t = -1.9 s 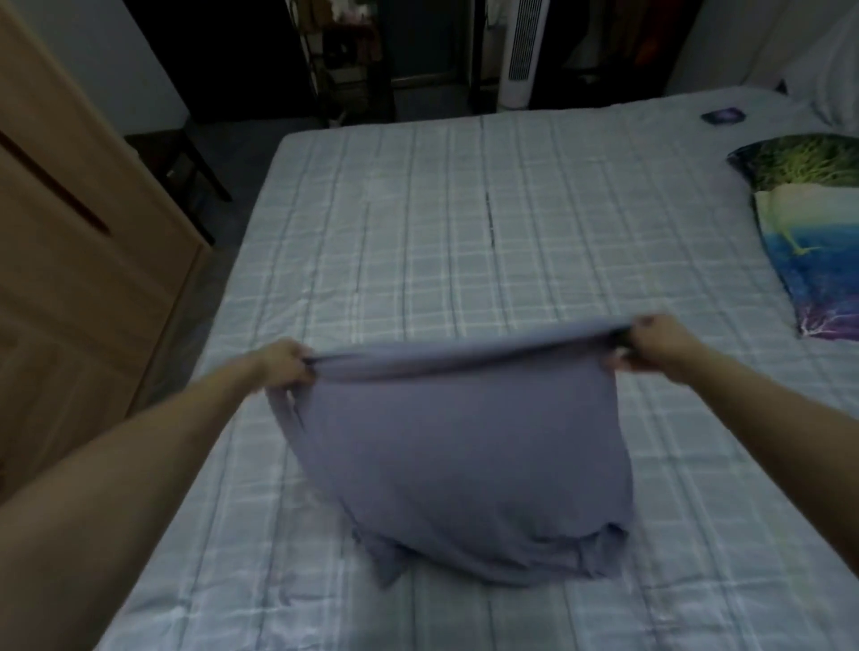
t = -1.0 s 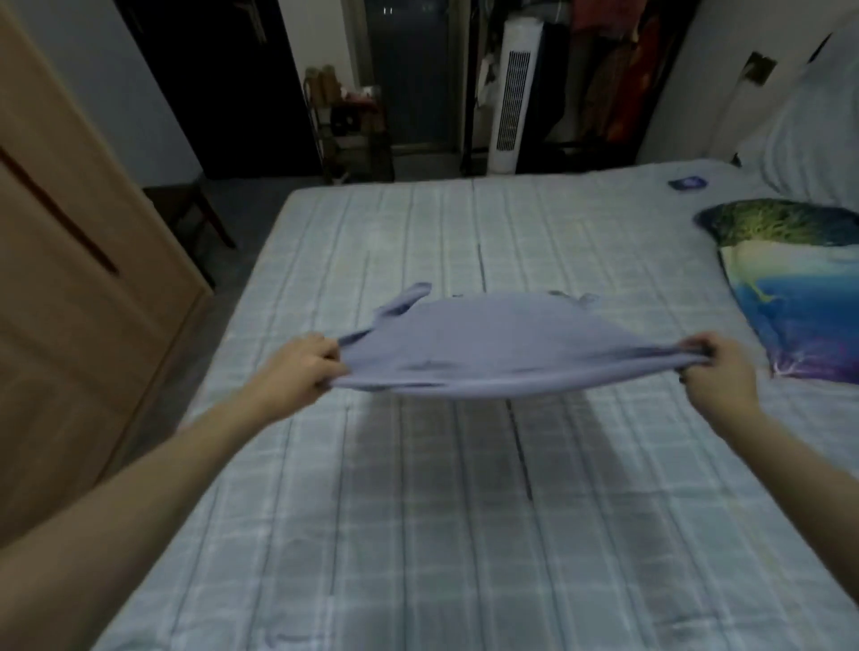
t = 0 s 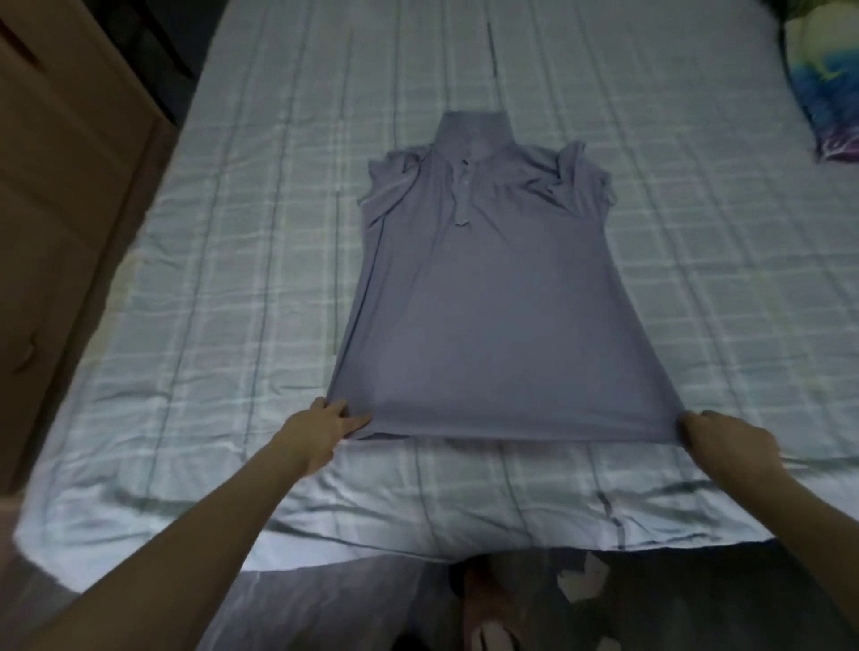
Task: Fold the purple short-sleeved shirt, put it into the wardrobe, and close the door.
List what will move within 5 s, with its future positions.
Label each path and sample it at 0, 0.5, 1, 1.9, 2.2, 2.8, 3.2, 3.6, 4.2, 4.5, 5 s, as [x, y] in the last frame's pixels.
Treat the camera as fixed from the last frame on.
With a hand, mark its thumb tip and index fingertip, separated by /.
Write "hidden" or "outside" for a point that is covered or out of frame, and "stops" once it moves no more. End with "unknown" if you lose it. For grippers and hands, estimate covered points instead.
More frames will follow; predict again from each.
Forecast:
purple short-sleeved shirt: [494, 295] [471, 327] [471, 327] [467, 317] [479, 313] [505, 311] [505, 301] [513, 297] [504, 322] [505, 324] [493, 318]
left hand: [327, 441]/[371, 409] [418, 286]/[436, 258] [523, 206]/[519, 184] [531, 191]/[532, 176] [433, 194]/[432, 188] [325, 198]/[330, 199] [323, 196]/[333, 197] [381, 177]/[394, 163] [388, 173]/[396, 158] [407, 182]/[412, 174] [427, 152]/[427, 147]
right hand: [688, 435]/[684, 437] [561, 288]/[560, 271] [540, 220]/[550, 199] [664, 156]/[673, 157] [547, 170]/[545, 155] [500, 208]/[514, 181] [317, 165]/[323, 185] [440, 172]/[432, 169] [405, 194]/[426, 169] [461, 193]/[462, 173] [485, 153]/[477, 141]

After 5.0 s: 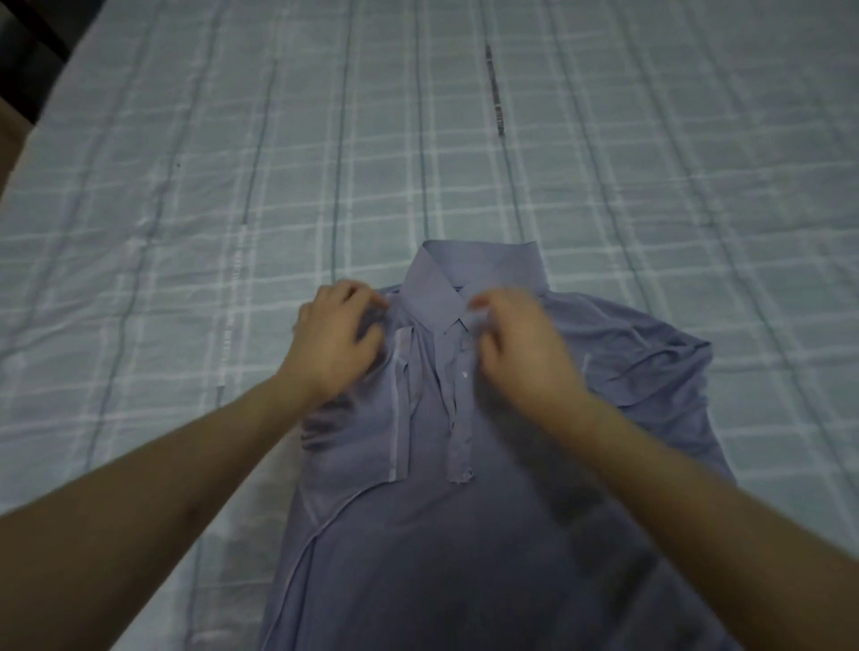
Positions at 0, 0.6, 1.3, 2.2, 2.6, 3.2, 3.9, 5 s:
purple short-sleeved shirt: [503, 503] [502, 503] [504, 523] outside outside outside outside outside
left hand: [379, 325]/[383, 302] [369, 400]/[416, 387] [395, 360]/[382, 343] [377, 644]/[379, 570] [354, 557]/[365, 484] [352, 460]/[365, 445] outside outside/[348, 612]
right hand: [492, 330]/[476, 300] [534, 437]/[522, 404] [586, 357]/[613, 351] outside/[660, 581] [682, 569]/[681, 493] [795, 489]/[826, 481] outside outside

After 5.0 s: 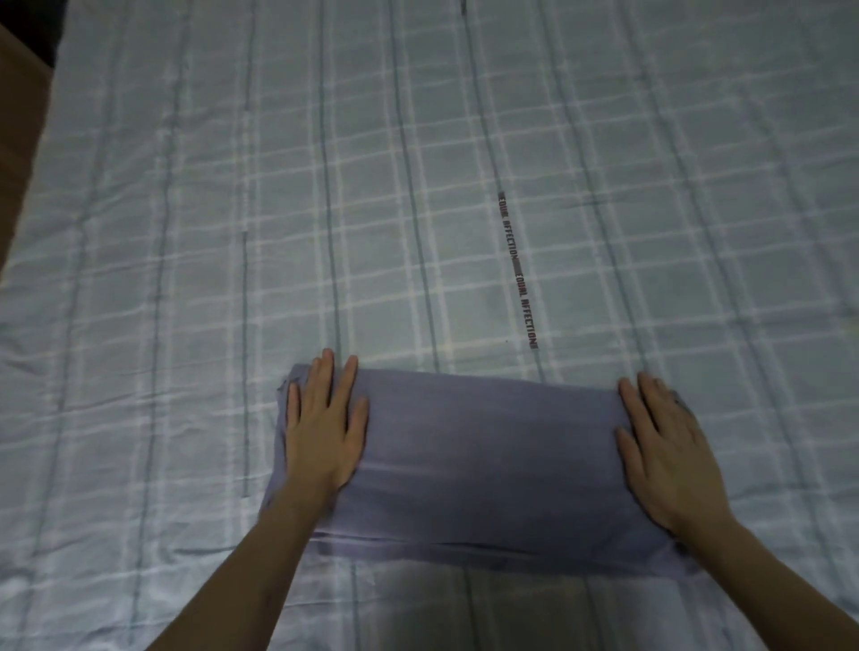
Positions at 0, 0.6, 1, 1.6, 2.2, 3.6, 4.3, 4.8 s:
purple short-sleeved shirt: [483, 470] [477, 478] [388, 466] [398, 461] [393, 462] [376, 480] hidden hidden
left hand: [360, 398]/[348, 359] [488, 454]/[487, 406] [285, 369]/[329, 407] [329, 423]/[323, 386] [340, 514]/[330, 514] [308, 455]/[303, 437] unknown
right hand: [624, 425]/[631, 390] [586, 446]/[576, 393] [360, 396]/[353, 361] [331, 509]/[338, 496] [420, 433]/[414, 417] [413, 458]/[429, 437] unknown

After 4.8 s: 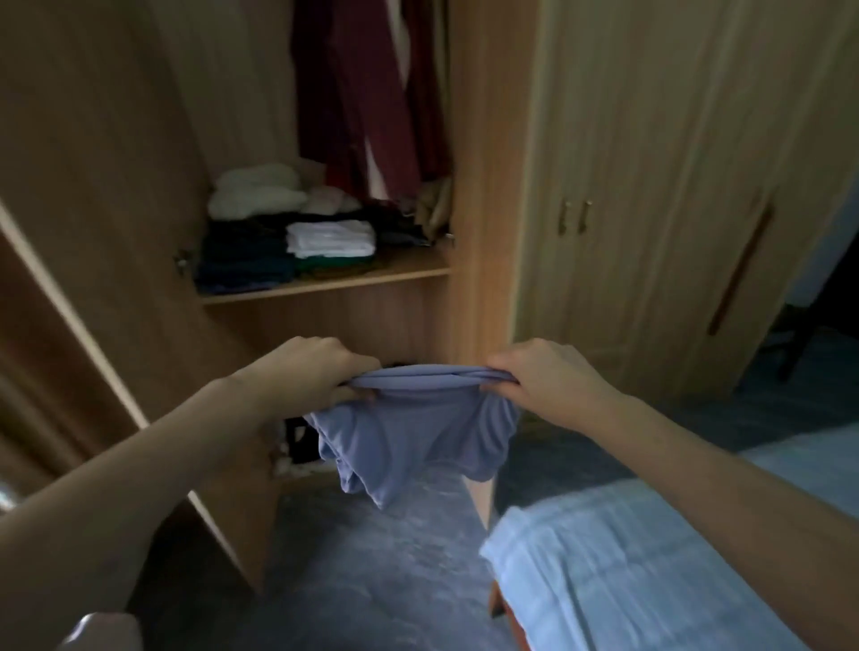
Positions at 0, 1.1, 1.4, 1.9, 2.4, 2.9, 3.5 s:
purple short-sleeved shirt: [416, 423] [289, 226] [302, 223] [318, 213] [326, 229] [333, 232] [333, 232]
left hand: [373, 392]/[375, 385] [260, 208]/[268, 208] [280, 207]/[281, 213] [296, 200]/[303, 205] [326, 214]/[330, 217] [332, 235]/[328, 221] [312, 230]/[306, 212]
right hand: [480, 382]/[497, 384] [327, 200]/[329, 197] [328, 193]/[331, 179] [338, 185]/[339, 182] [334, 218]/[339, 221] [335, 231]/[342, 226] [318, 228]/[324, 215]

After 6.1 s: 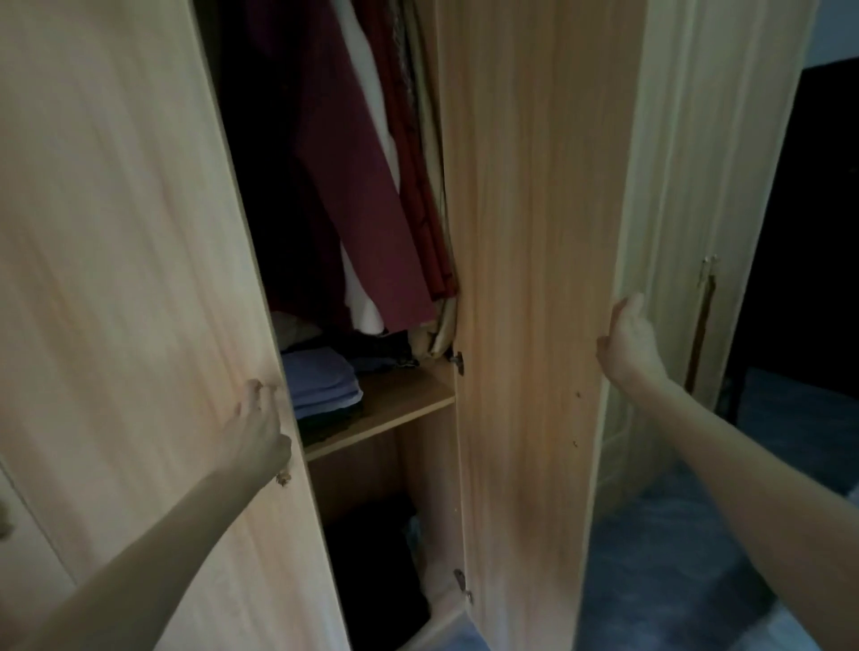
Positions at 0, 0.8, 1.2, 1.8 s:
wooden wardrobe door: [148, 329] [115, 294] [131, 316] [147, 329]
wooden wardrobe door: [534, 315] [399, 261] [375, 273] [369, 286]
left hand: [268, 444]/[268, 395] [237, 411]/[247, 342] [248, 373]/[254, 321] [252, 368]/[257, 317]
right hand: [617, 336]/[628, 304] [335, 371]/[321, 309] [316, 367]/[300, 309] [313, 352]/[296, 305]

